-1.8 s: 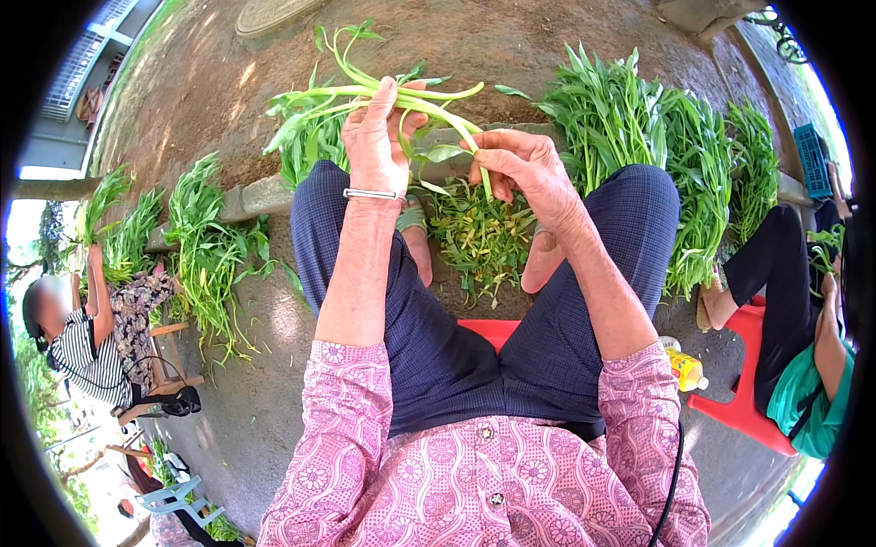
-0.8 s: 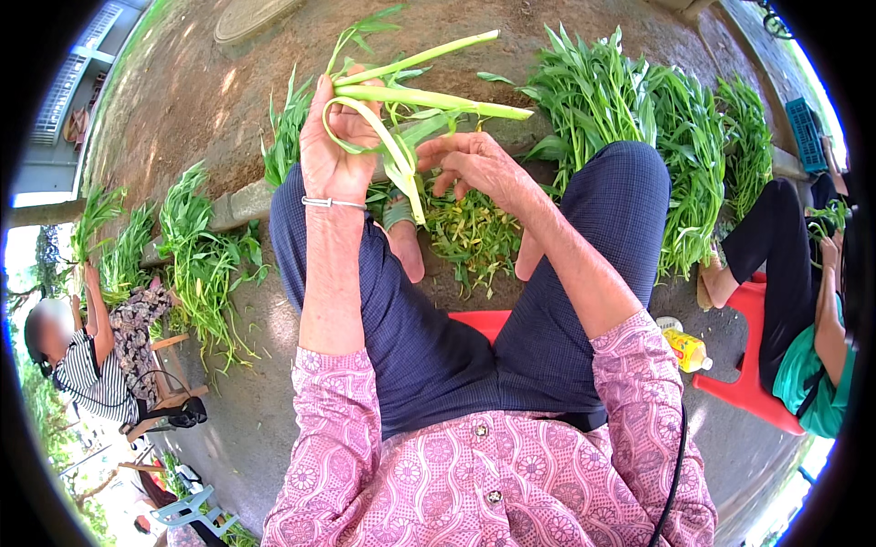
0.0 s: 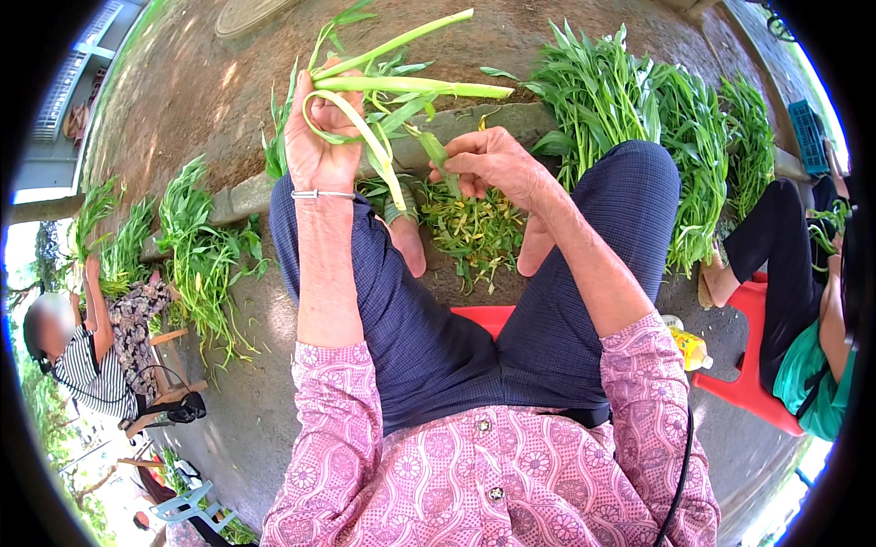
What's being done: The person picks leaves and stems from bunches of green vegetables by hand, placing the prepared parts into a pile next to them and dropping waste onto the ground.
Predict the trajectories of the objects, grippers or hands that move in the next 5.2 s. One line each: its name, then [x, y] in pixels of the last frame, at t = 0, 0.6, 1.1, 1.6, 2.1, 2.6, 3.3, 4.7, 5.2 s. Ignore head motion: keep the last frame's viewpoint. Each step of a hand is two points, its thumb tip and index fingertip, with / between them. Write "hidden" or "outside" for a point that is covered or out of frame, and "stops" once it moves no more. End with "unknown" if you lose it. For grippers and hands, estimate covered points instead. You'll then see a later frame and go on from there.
bunch of green water spinach stems: [349, 86] [350, 87] [353, 87] [349, 89] [345, 88] [345, 87] [337, 86] [356, 84] [332, 92]
left hand: [293, 79]/[329, 65] [295, 78]/[328, 67] [307, 77]/[331, 70] [302, 79]/[324, 74] [319, 75]/[336, 74] [356, 73]/[373, 75] [352, 72]/[362, 75] [400, 71]/[410, 77] [348, 76]/[357, 81]
right hand: [447, 164]/[438, 170] [458, 156]/[446, 160] [451, 157]/[442, 170] [469, 147]/[463, 161] [483, 135]/[475, 149] [511, 118]/[515, 126] [507, 110]/[504, 114] [436, 129]/[440, 121] [491, 143]/[489, 138]

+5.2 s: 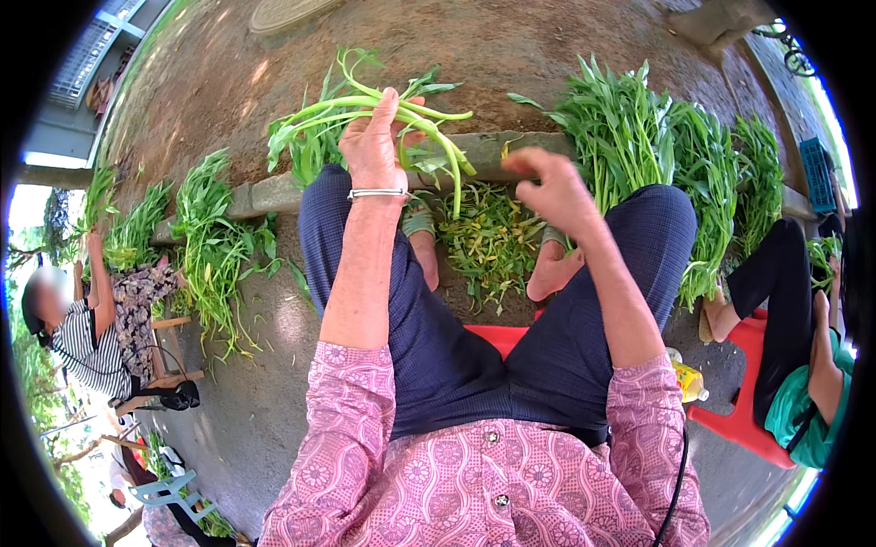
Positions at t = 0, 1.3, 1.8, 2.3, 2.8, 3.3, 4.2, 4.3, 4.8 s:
bunch of green water spinach stems: [372, 107] [437, 108] [458, 121] [472, 133] [480, 158] [437, 94] [386, 133] [386, 135] [401, 143]
left hand: [389, 93]/[397, 99] [470, 114]/[475, 122] [446, 104]/[460, 132] [451, 147]/[478, 103] [477, 173]/[501, 150] [439, 93]/[430, 77] [376, 93]/[395, 91] [379, 94]/[397, 92] [400, 100]/[418, 100]
right hand: [516, 171]/[514, 166] [483, 188]/[474, 187] [496, 168]/[486, 174] [516, 174]/[508, 179] [532, 191]/[530, 186] [592, 122]/[602, 95] [563, 127]/[557, 114] [563, 127]/[557, 115] [545, 134]/[532, 126]

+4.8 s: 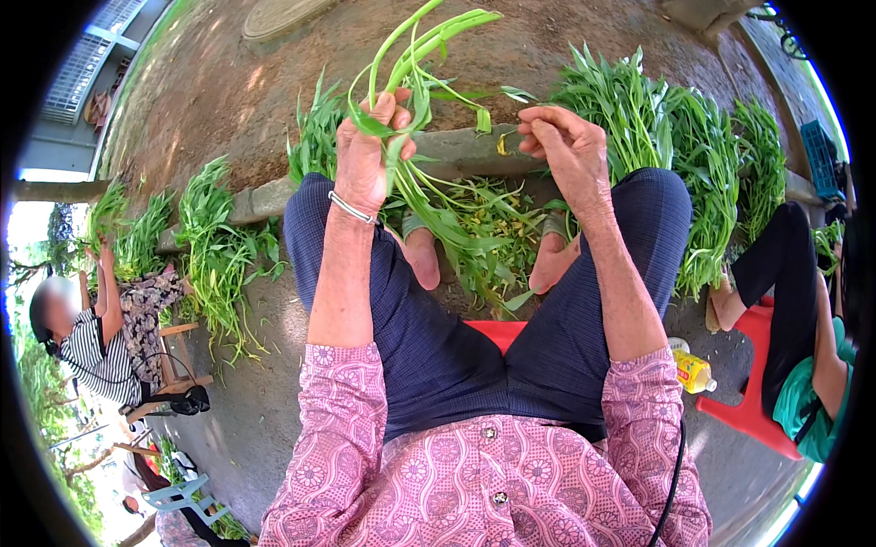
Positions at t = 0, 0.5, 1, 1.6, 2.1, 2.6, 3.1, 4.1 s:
bunch of green water spinach stems: [391, 139] [404, 147] [400, 141] [390, 141] [388, 143] [385, 147] [398, 152] [404, 154]
left hand: [387, 97]/[407, 95] [410, 101]/[429, 102] [400, 98]/[421, 96] [389, 97]/[412, 92] [389, 97]/[410, 95] [384, 97]/[401, 93] [402, 100]/[419, 98] [405, 100]/[421, 102]
right hand: [537, 124]/[524, 117] [511, 137]/[500, 134] [510, 139]/[503, 140] [520, 133]/[515, 133] [545, 113]/[530, 116] [539, 130]/[538, 100] [505, 144]/[503, 122] [448, 194]/[432, 165]

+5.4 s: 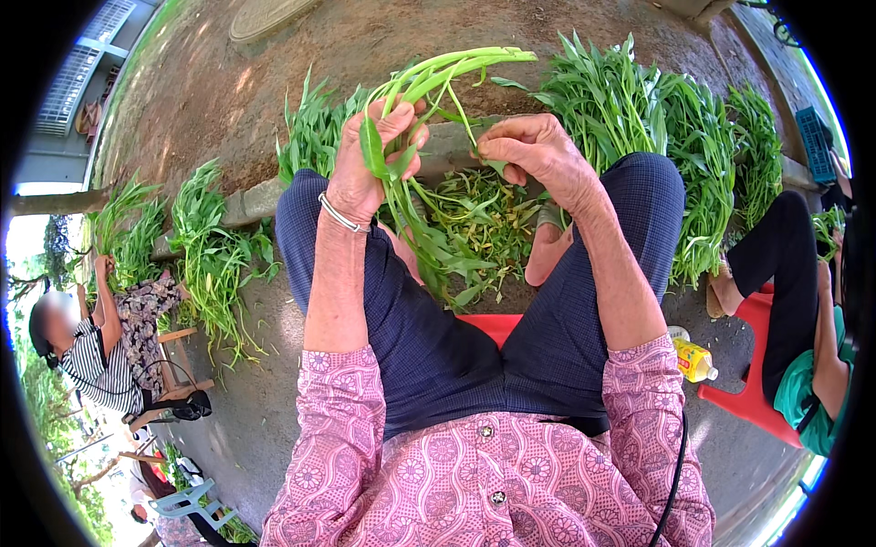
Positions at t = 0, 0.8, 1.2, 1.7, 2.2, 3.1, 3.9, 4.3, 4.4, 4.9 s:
left hand: [404, 102]/[425, 107] [406, 104]/[422, 106] [407, 104]/[424, 108] [414, 111]/[426, 115] [417, 110]/[430, 115] [380, 100]/[406, 100] [409, 109]/[430, 114] [407, 108]/[428, 114] [407, 108]/[427, 115] [420, 110]/[435, 116]
right hand: [487, 147]/[480, 153] [534, 106]/[523, 107] [532, 106]/[517, 99] [496, 131]/[488, 129] [502, 128]/[497, 129] [556, 101]/[543, 91] [514, 107]/[488, 95] [508, 112]/[482, 103] [510, 109]/[483, 103] [532, 91]/[514, 93]

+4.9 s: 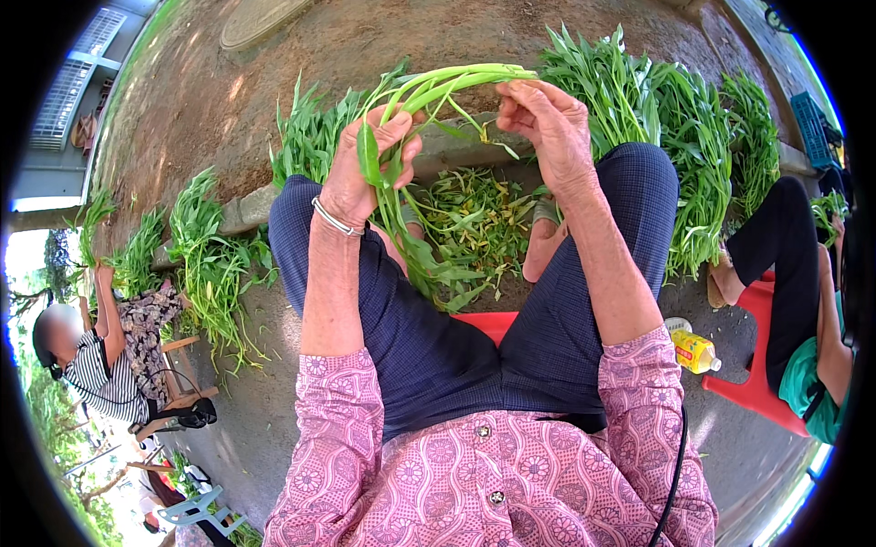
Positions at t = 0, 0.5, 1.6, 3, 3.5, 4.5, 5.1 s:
bunch of green water spinach stems: [383, 167] [384, 167] [382, 164] [396, 166] [400, 170] stops
left hand: [406, 111]/[422, 116] [406, 113]/[420, 117] [404, 112]/[417, 118] [419, 113]/[430, 116] [422, 118]/[432, 121] [431, 122]/[442, 123] [427, 115]/[442, 120]
right hand: [519, 86]/[501, 88] [522, 97]/[522, 93] [554, 79]/[561, 64] [501, 102]/[493, 104] [476, 118]/[472, 122] [481, 109]/[474, 117] [497, 101]/[486, 107]

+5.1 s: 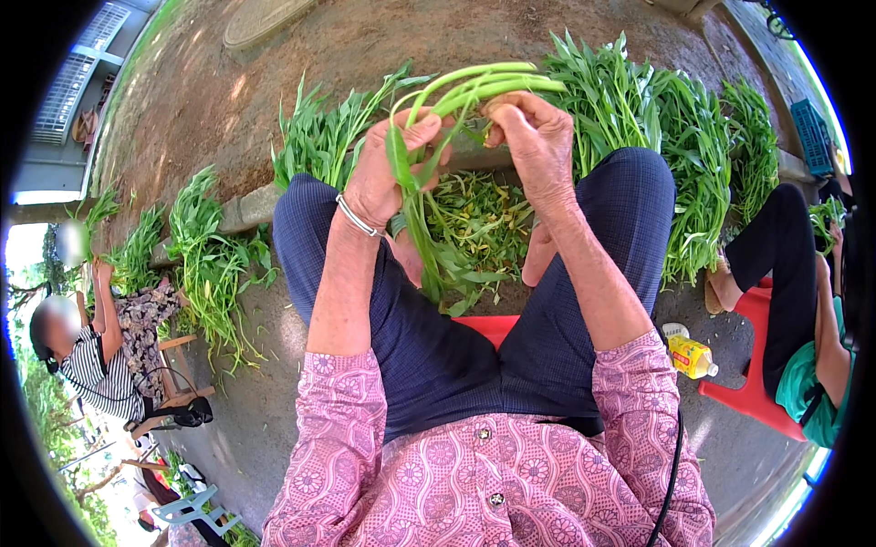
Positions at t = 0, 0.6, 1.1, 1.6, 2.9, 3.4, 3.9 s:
bunch of green water spinach stems: [408, 171] [320, 163] [308, 163] [304, 161] [270, 175] [304, 162] [366, 152]
left hand: [432, 119]/[447, 124] [287, 107]/[319, 95] [270, 113]/[299, 97] [258, 117]/[284, 96] [210, 146]/[228, 123] [259, 115]/[289, 100] [361, 100]/[380, 92]
right hand: [501, 107]/[491, 112] [557, 103]/[541, 103] [595, 97]/[581, 85] [606, 88]/[589, 93] [624, 92]/[604, 95] [571, 97]/[562, 112] [548, 116]/[531, 104]

